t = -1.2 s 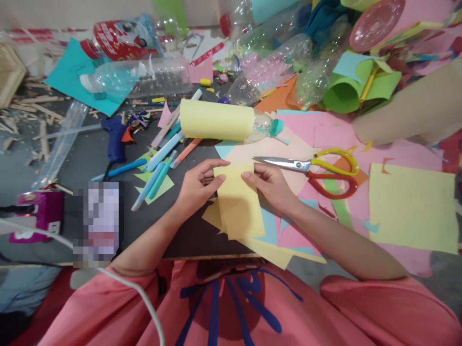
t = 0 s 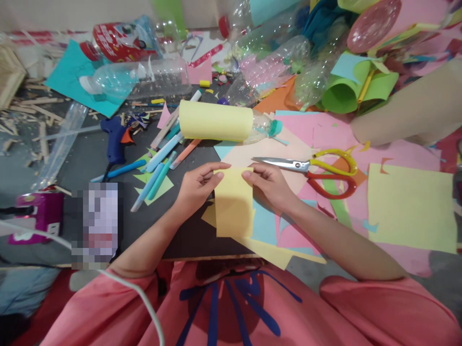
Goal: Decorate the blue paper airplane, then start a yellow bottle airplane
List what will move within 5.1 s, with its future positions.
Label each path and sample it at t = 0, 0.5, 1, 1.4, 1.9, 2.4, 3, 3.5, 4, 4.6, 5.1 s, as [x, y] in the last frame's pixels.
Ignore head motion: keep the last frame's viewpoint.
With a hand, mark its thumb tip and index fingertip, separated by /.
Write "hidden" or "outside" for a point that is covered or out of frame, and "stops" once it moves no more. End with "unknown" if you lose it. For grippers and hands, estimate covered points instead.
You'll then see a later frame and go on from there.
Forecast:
small yellow paper piece: [234, 202] [253, 215] [237, 153] [250, 176] [243, 182] [240, 177] [235, 191] [236, 189] stops
plastic bottle wrapped in yellow paper: [227, 123] [227, 123] [227, 123] [227, 123] [227, 123] [227, 123] [227, 123] [227, 123] [226, 123] [262, 119] [269, 120]
left hand: [226, 175]/[229, 171] [243, 200]/[221, 203] [206, 161]/[203, 170] [217, 170]/[224, 195] [245, 190]/[248, 198] [244, 184]/[245, 189] [237, 200]/[239, 205] stops
right hand: [241, 172]/[247, 185] [231, 189]/[252, 195] [239, 178]/[241, 171] [249, 178]/[246, 164] [241, 185]/[236, 179] [245, 167]/[247, 176] [243, 177]/[255, 185] [247, 171]/[248, 181] [245, 137]/[236, 112] [279, 126]/[272, 104] [203, 128]/[206, 143]

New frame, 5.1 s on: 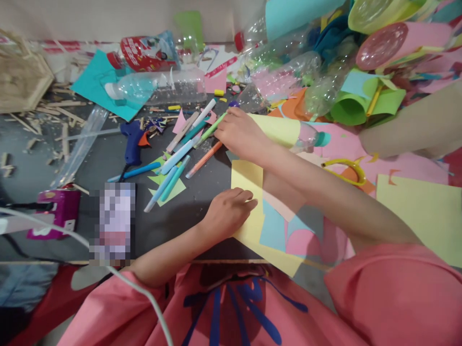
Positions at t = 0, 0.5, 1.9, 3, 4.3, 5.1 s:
left hand: [247, 205]/[249, 207] [243, 205]/[251, 204] [253, 218]/[255, 202] [242, 208]/[248, 210] [243, 207]/[250, 208] [245, 207]/[251, 208]
right hand: [216, 133]/[218, 148] [213, 106]/[210, 111] [259, 167]/[251, 166] [235, 188]/[239, 190] [243, 181]/[246, 186] [246, 179]/[250, 184]

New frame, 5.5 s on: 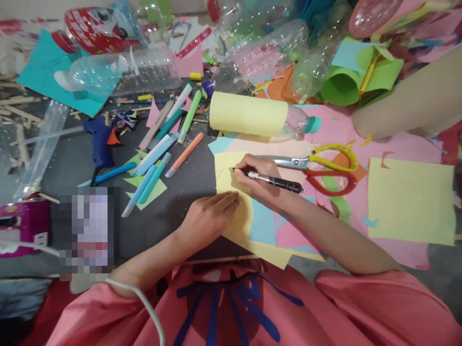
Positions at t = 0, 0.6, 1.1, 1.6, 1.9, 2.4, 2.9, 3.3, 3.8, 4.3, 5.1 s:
black pen: [269, 180] [286, 154] [277, 155] [285, 151] [276, 158] [277, 155] [282, 151] [283, 153] [282, 149] [282, 149] [265, 178]
left hand: [233, 205]/[239, 204] [231, 201]/[244, 195] stops
right hand: [237, 172]/[243, 178] [245, 153]/[252, 164] [238, 159]/[250, 170] [244, 158]/[257, 168] [239, 159]/[251, 169] [241, 159]/[255, 168] [246, 159]/[263, 168] [246, 160]/[261, 169] [249, 163]/[266, 170] [252, 166]/[269, 168] [244, 160]/[235, 155]

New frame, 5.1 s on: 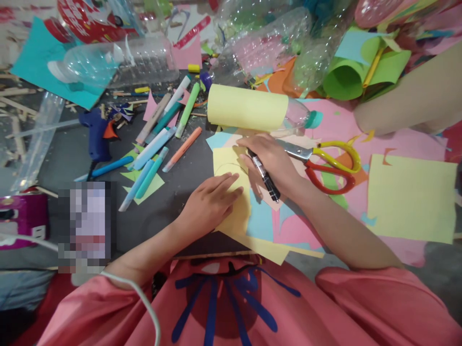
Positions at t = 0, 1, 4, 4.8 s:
small yellow paper piece: [232, 183] [232, 171] [215, 170] [220, 172]
black pen: [263, 174] [293, 157] hidden hidden
scissors with red and yellow handles: [308, 157] [308, 157] [262, 206] [259, 202]
left hand: [228, 197]/[241, 191] [219, 175]/[216, 153] [223, 181]/[230, 177] [224, 183]/[232, 180]
right hand: [242, 155]/[233, 151] [250, 148]/[259, 133] [271, 220]/[252, 228] [267, 216]/[251, 222]

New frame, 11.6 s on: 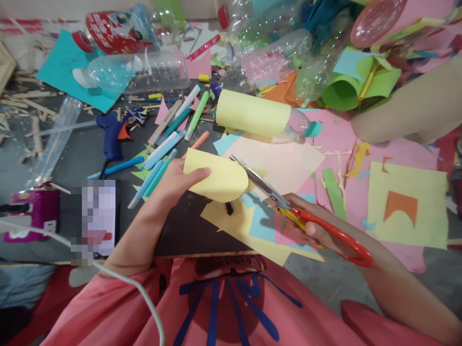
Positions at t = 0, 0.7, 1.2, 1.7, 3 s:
small yellow paper piece: [216, 177] [215, 176] [204, 154] [197, 147] hidden
scissors with red and yellow handles: [283, 203] [285, 203] [305, 174] [315, 162] [315, 162]
left hand: [215, 169]/[214, 170] [215, 169]/[214, 170] [193, 146]/[201, 154] [184, 143]/[194, 150] unknown
right hand: [304, 228]/[271, 212] [294, 230]/[273, 213] [303, 183]/[301, 172] [265, 165]/[263, 166] [225, 179]/[220, 170]

